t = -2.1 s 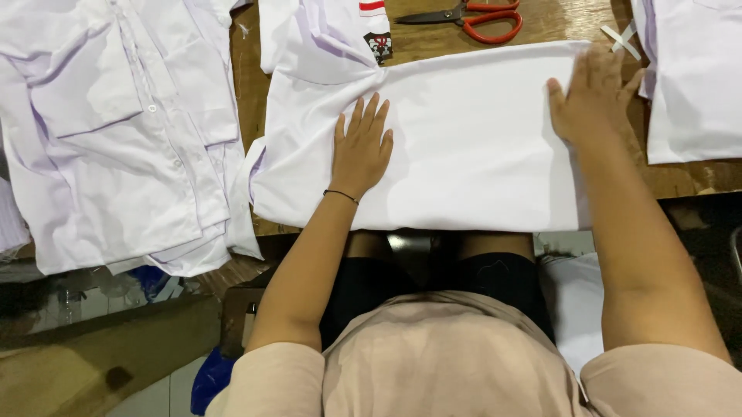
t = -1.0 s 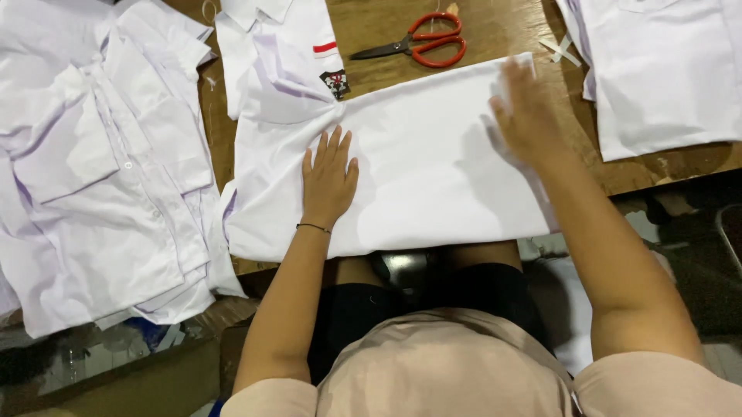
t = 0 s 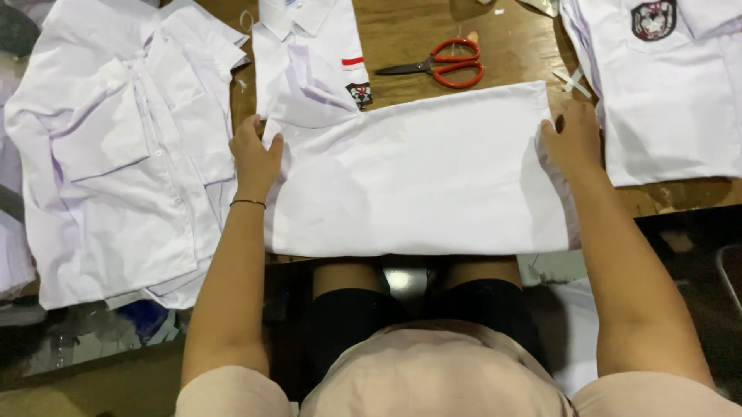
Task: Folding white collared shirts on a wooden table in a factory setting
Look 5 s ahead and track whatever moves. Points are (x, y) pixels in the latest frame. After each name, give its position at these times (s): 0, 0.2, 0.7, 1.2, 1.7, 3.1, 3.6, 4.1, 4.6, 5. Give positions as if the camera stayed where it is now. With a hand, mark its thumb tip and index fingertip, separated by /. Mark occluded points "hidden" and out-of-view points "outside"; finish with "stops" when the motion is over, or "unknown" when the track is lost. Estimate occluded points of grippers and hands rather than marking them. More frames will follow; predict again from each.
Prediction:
white short-sleeved collared shirt: (412, 176) (412, 179) (421, 179) (403, 174) (399, 182) (402, 147) (395, 152) (405, 180) (407, 189) (410, 194)
left hand: (280, 138)/(261, 116) (276, 128)/(258, 98) (311, 81)/(313, 80) (254, 186)/(234, 171) (249, 230)/(240, 216) (291, 204)/(279, 210) (232, 189)/(231, 186) (276, 244)/(275, 240) (318, 317)/(308, 321) (376, 263)/(378, 268)
right hand: (541, 123)/(560, 106) (541, 108)/(560, 89) (539, 106)/(547, 90) (547, 161)/(564, 155) (553, 206)/(574, 218) (551, 154)/(559, 147) (586, 116)/(591, 131) (561, 170)/(563, 180) (556, 266)/(566, 266) (468, 254)/(467, 261)

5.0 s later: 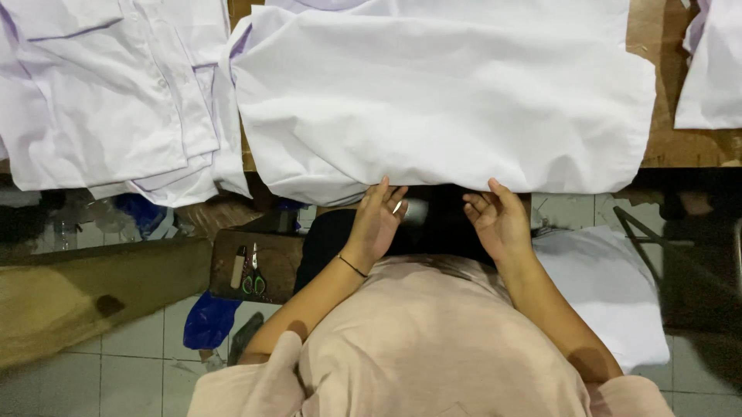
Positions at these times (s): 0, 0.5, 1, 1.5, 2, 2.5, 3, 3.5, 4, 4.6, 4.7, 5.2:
white short-sleeved collared shirt: (441, 102) (428, 110) (428, 103) (438, 100) (429, 62) (424, 69) (426, 99) (427, 105) (425, 97) (446, 95) (446, 93) (441, 88)
left hand: (388, 180)/(389, 187) (378, 193)/(381, 197) (392, 217)/(398, 215) outside outside outside (261, 102)/(282, 97) (258, 40)/(273, 3) (256, 0)/outside outside outside (300, 92)/(310, 83)
right hand: (494, 182)/(491, 190) (510, 198)/(511, 222) (484, 218)/(478, 223) (579, 8)/outside outside outside (595, 71)/(590, 60) (639, 9)/(636, 28) (621, 12)/(636, 20) (644, 8)/outside (635, 15)/outside (400, 71)/(375, 45)

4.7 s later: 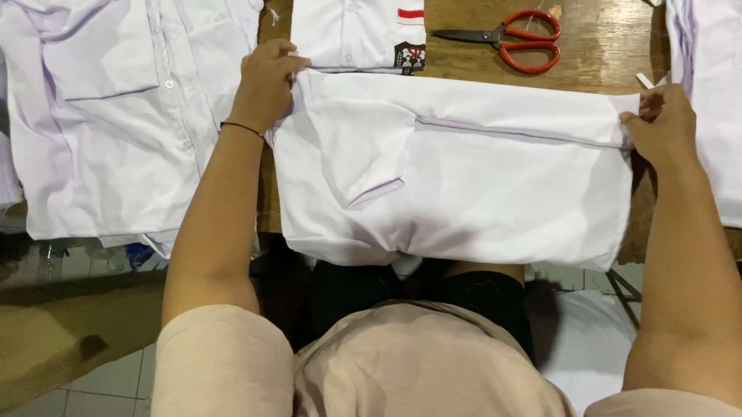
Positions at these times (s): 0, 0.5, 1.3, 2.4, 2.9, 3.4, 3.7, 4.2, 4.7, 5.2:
white short-sleeved collared shirt: (454, 168) (453, 170) (438, 172) (402, 175) (415, 174) (417, 174) (413, 173) (404, 174) (443, 173) (454, 177)
left hand: (280, 77)/(309, 65) (321, 164)/(331, 156) (238, 119)/(234, 113) (251, 146)/(244, 160) (267, 155)/(251, 162) (258, 161)/(254, 167) (254, 164)/(249, 169) (250, 177)/(241, 153) (317, 166)/(331, 155) (325, 168)/(336, 160)
right hand: (626, 115)/(648, 98) (417, 154)/(396, 131) (400, 166)/(375, 157) (247, 103)/(271, 93) (255, 102)/(284, 94) (260, 101)/(282, 102) (265, 100)/(282, 105) (296, 77)/(282, 75) (390, 177)/(371, 167) (389, 182)/(400, 164)

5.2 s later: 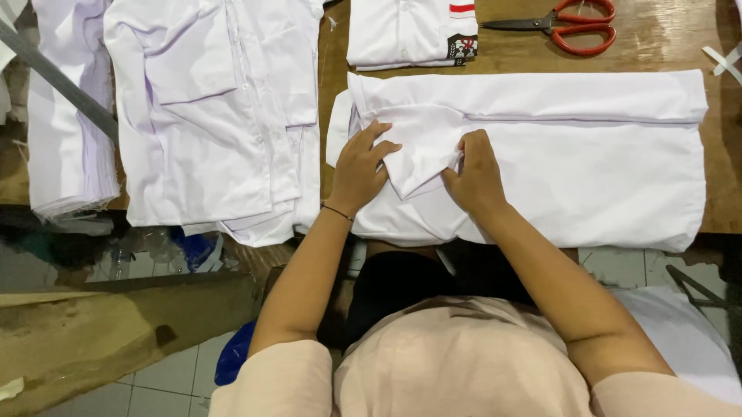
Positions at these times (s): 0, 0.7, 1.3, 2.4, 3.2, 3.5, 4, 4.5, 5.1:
white short-sleeved collared shirt: (516, 160) (503, 158) (498, 157) (502, 161) (514, 163) stops
left hand: (388, 157)/(399, 149) (387, 161)/(395, 152) (389, 163)/(397, 153) (374, 125)/(365, 124) (408, 129)/(394, 99) (383, 185)/(389, 177) (453, 238)/(457, 242) (390, 238)/(367, 226) (411, 276)/(405, 250)
right hand: (449, 169)/(462, 149) (462, 177)/(455, 178) (480, 160)/(459, 149) (460, 112)/(473, 125) (445, 140)/(457, 110) (505, 210)/(511, 179) (560, 240)/(545, 228) (565, 243)/(552, 236) (585, 234)/(561, 227)

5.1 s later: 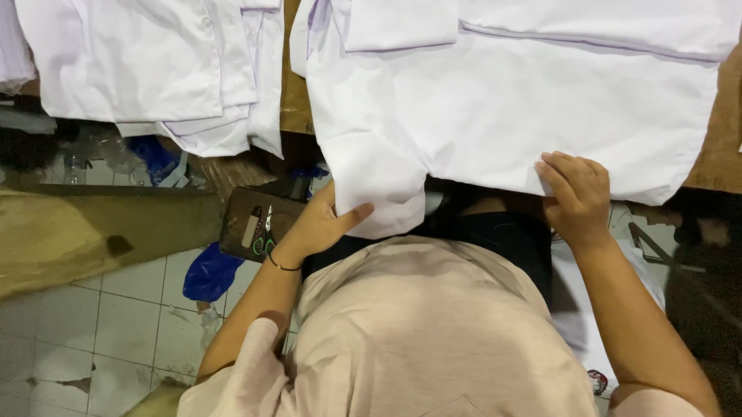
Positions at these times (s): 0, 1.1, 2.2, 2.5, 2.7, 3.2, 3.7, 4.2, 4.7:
white short-sleeved collared shirt: (504, 81) (512, 44) (505, 54) (504, 53) (500, 59) (504, 59) (501, 54) (500, 58) (489, 54)
left hand: (367, 204)/(366, 175) (392, 24)/outside (308, 92)/(315, 55) (441, 103)/(461, 74) (441, 124)/(457, 88) (491, 115)/(502, 75) (479, 122)/(488, 82) (395, 97)/(399, 74) (393, 96)/(390, 53)
right hand: (561, 177)/(539, 167) (700, 103)/(711, 91) (693, 92)/(725, 80) (702, 81)/(719, 82) (698, 87)/(732, 81) (498, 115)/(508, 75) (643, 109)/(673, 74) outside outside

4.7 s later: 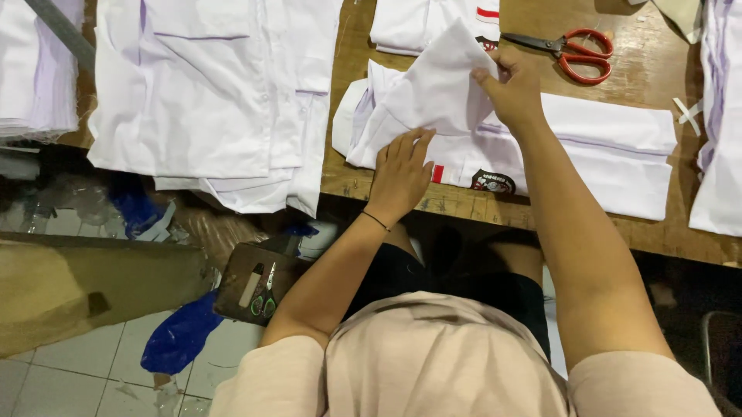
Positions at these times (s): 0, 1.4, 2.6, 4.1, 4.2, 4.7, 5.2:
white short-sleeved collared shirt: (508, 139) (510, 147) (526, 142) (516, 146) (516, 146) (523, 147) (522, 148)
left hand: (431, 165)/(433, 132) (393, 99)/(387, 90) (470, 170)/(475, 164) (398, 99)/(391, 99) (398, 99)/(389, 100) (444, 134)/(443, 100) (428, 145)/(426, 112)
right hand: (475, 72)/(477, 68) (483, 168)/(469, 161) (479, 149)/(479, 126) (471, 147)/(495, 115) (471, 145)/(486, 121) (440, 156)/(452, 124) (450, 174)/(461, 139)

